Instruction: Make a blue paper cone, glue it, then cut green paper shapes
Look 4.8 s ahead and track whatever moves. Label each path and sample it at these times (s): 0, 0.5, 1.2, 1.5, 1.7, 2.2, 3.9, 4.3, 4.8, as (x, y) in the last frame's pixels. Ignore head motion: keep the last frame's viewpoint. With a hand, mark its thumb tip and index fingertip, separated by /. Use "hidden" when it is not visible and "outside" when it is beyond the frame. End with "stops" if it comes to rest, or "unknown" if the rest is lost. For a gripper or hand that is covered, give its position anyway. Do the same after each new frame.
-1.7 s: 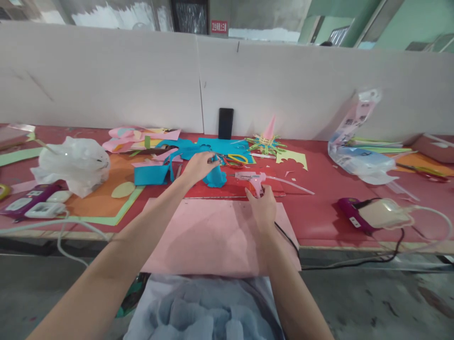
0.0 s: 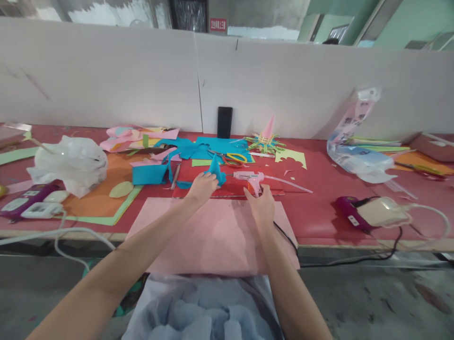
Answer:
blue paper cone with scalloped base: (215, 171) (215, 170) (216, 171) (214, 171) (213, 172) (211, 172) (211, 173) (214, 157) (207, 167)
pink hot glue gun: (253, 179) (253, 180) (252, 180) (259, 177) (274, 170) (267, 173) stops
left hand: (219, 186)/(216, 186) (216, 183)/(215, 187) (217, 183)/(216, 185) (214, 180)/(217, 182) (206, 171)/(212, 177) (201, 167)/(208, 169) unknown
right hand: (247, 189)/(258, 185) (247, 188)/(258, 186) (247, 189)/(257, 185) (255, 187)/(266, 184) (269, 178)/(281, 176) (252, 167)/(255, 165) (208, 158)/(212, 157) (220, 145)/(223, 146) (208, 160)/(209, 156)

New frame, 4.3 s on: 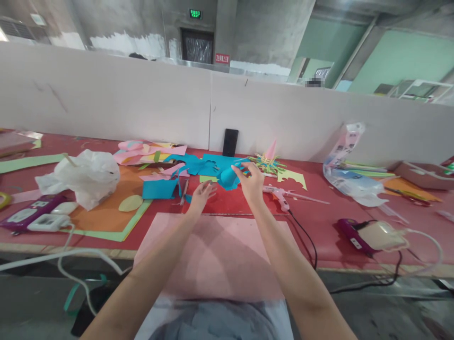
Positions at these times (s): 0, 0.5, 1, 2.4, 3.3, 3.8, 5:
blue paper cone with scalloped base: (229, 177) (220, 185) (223, 186) (233, 187) (238, 179) (229, 185) (224, 201)
left hand: (211, 183)/(211, 182) (215, 188)/(214, 190) (216, 188)/(215, 192) (214, 187)/(215, 192) (229, 219)/(229, 218) (217, 187)/(217, 188) (220, 190)/(216, 198)
right hand: (236, 167)/(237, 167) (225, 180)/(225, 175) (240, 182)/(235, 187) (242, 187)/(243, 194) (244, 186)/(245, 188) (239, 187)/(238, 190) (234, 190)/(230, 195)

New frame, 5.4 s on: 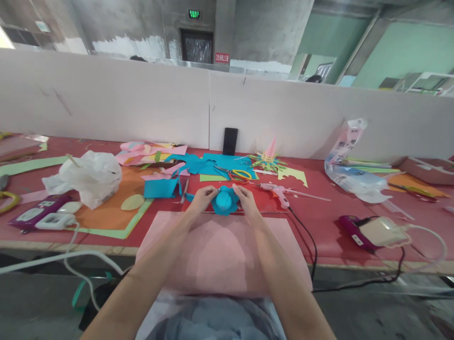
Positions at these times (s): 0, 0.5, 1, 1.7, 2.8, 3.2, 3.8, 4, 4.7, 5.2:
blue paper cone with scalloped base: (224, 200) (225, 202) (225, 201) (220, 192) (219, 190) (224, 186) (224, 189) (223, 191) (220, 192) (220, 199)
left hand: (220, 190)/(216, 197) (222, 192)/(216, 199) (221, 191)/(216, 198) (213, 184)/(211, 191) (210, 182)/(209, 189) (208, 180)/(213, 186) (217, 186)/(214, 193) (214, 184)/(216, 189) (214, 183)/(210, 193) (215, 186)/(213, 194)
right hand: (234, 187)/(231, 194) (233, 188)/(233, 194) (249, 181)/(245, 188) (244, 183)/(236, 185) (235, 187)/(230, 191) (235, 187)/(235, 193) (235, 187)/(235, 192) (234, 187)/(235, 194) (231, 190)/(230, 195) (230, 193)/(231, 198)

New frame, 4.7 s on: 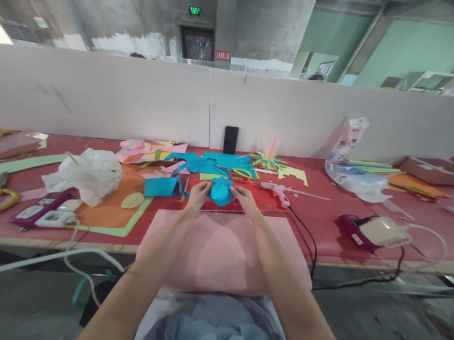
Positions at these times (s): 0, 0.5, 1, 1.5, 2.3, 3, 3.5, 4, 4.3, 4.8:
blue paper cone with scalloped base: (221, 191) (220, 198) (223, 194) (226, 189) (229, 187) (227, 188) (229, 186) (227, 189) (227, 189) (221, 195)
left hand: (215, 182)/(210, 191) (216, 184)/(213, 192) (210, 180)/(216, 189) (217, 185)/(216, 190) (218, 186)/(219, 192) (216, 185)/(218, 190) (223, 190)/(220, 195) (219, 186)/(217, 193) (218, 186)/(215, 194) (216, 185)/(212, 192)
right hand: (231, 188)/(230, 194) (230, 192)/(231, 197) (233, 188)/(231, 190) (237, 185)/(235, 188) (238, 185)/(238, 187) (238, 185)/(238, 189) (240, 182)/(239, 187) (237, 184)/(236, 188) (237, 184)/(235, 187) (234, 187)/(232, 190)

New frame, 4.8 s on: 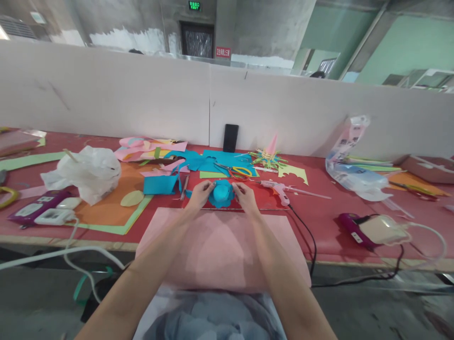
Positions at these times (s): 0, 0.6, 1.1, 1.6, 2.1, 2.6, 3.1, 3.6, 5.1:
blue paper cone with scalloped base: (221, 194) (223, 194) (223, 194) (222, 194) (221, 194) (231, 191) stops
pink hot glue gun: (279, 189) (279, 190) (286, 182) stops
yellow-handled scissors: (238, 170) (238, 170) (238, 170) (238, 170) (238, 170) (238, 170) (235, 168) (239, 167) (249, 157)
long blue paper strip: hidden hidden hidden hidden hidden (180, 150) (178, 151) (185, 155) (176, 166)
left hand: (216, 183)/(212, 191) (217, 183)/(212, 191) (217, 183)/(212, 191) (217, 183)/(212, 191) (217, 182)/(214, 191) (207, 167)/(210, 165) (189, 162)/(187, 161) (185, 147)/(184, 150) (215, 176)/(216, 167)
right hand: (234, 186)/(232, 188) (285, 200)/(289, 203) (289, 192)/(292, 197) unknown

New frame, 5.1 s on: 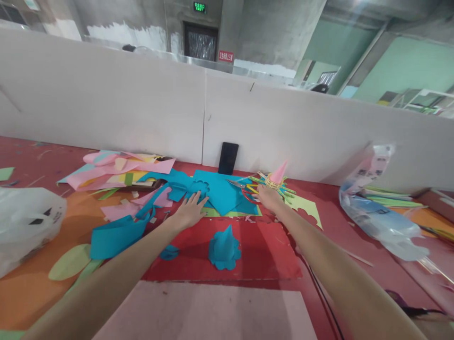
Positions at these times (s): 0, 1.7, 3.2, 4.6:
green paper sheet: (220, 213) hidden (221, 194) (230, 188)
large blue paper sheet: (224, 193) (219, 181) (220, 182) (219, 175)
right hand: (253, 194)/(258, 192) (233, 195)/(238, 196) (234, 197)/(233, 198) (253, 180)/(251, 179)

